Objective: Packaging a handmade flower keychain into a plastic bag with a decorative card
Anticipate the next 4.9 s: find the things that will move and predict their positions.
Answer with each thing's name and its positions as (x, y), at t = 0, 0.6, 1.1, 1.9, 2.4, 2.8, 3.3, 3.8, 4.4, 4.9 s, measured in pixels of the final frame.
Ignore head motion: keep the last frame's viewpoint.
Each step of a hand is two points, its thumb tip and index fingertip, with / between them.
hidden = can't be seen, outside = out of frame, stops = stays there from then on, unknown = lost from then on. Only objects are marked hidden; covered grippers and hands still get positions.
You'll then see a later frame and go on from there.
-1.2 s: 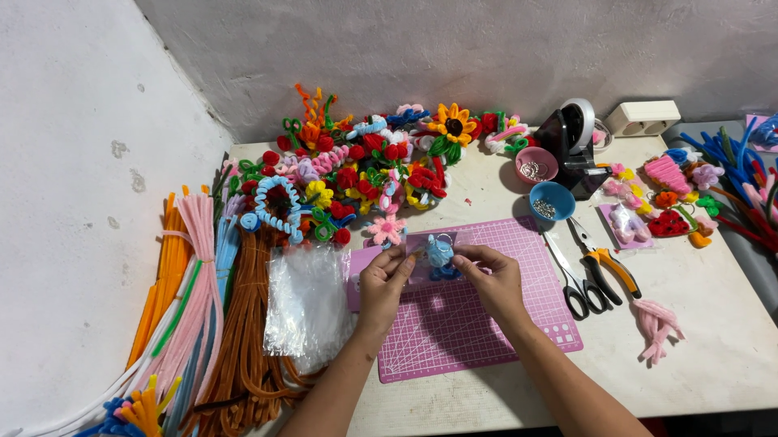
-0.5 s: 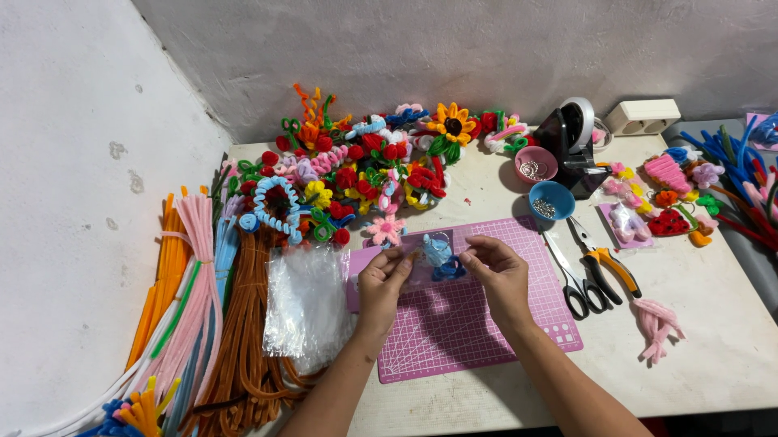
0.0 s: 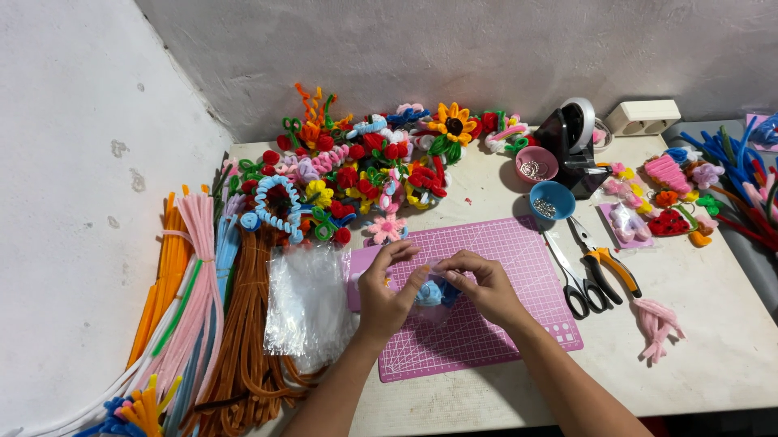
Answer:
blue flower keychain in clear bag with purple card: (433, 291) (436, 293) (439, 281) (443, 253) (438, 256) (435, 259) (434, 263) (434, 266) (442, 254) (435, 281)
left hand: (429, 265)/(413, 245) (423, 260)/(422, 266) (424, 260)/(418, 252) (412, 255)/(419, 250) (409, 255)/(412, 248) (403, 251)/(406, 246) (401, 252)/(407, 250) (406, 253)/(408, 256) (417, 256)/(417, 261) (416, 258)/(421, 259)
right hand: (440, 274)/(432, 268) (445, 270)/(448, 245) (440, 274)/(441, 252) (465, 247)/(463, 241) (459, 251)/(456, 244) (456, 255)/(454, 250) (455, 257)/(454, 253) (452, 258)/(448, 252) (465, 249)/(465, 239) (455, 259)/(455, 244)

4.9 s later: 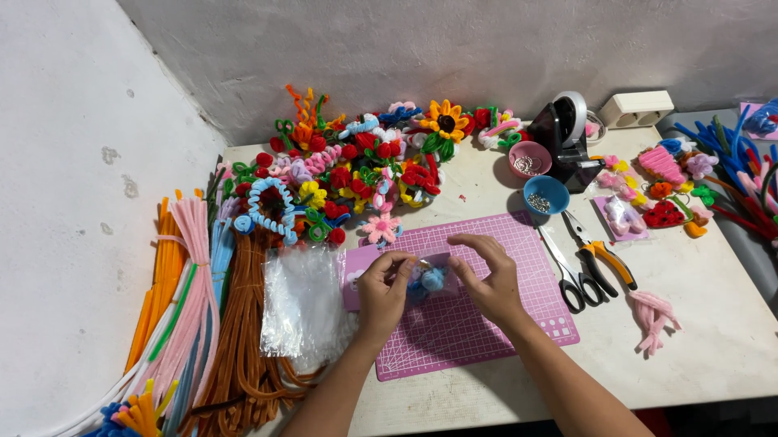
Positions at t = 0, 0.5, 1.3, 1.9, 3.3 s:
blue flower keychain in clear bag with purple card: (430, 279) (432, 285) (440, 253) (436, 245) (476, 138)
left hand: (411, 257)/(415, 258) (413, 258)/(417, 261) (411, 263)/(409, 247) (410, 261)/(402, 240) (463, 324)/(454, 271)
right hand: (450, 257)/(450, 241) (455, 250)/(453, 252) (460, 248)/(462, 236) (448, 256)/(458, 227) (468, 153)/(485, 131)

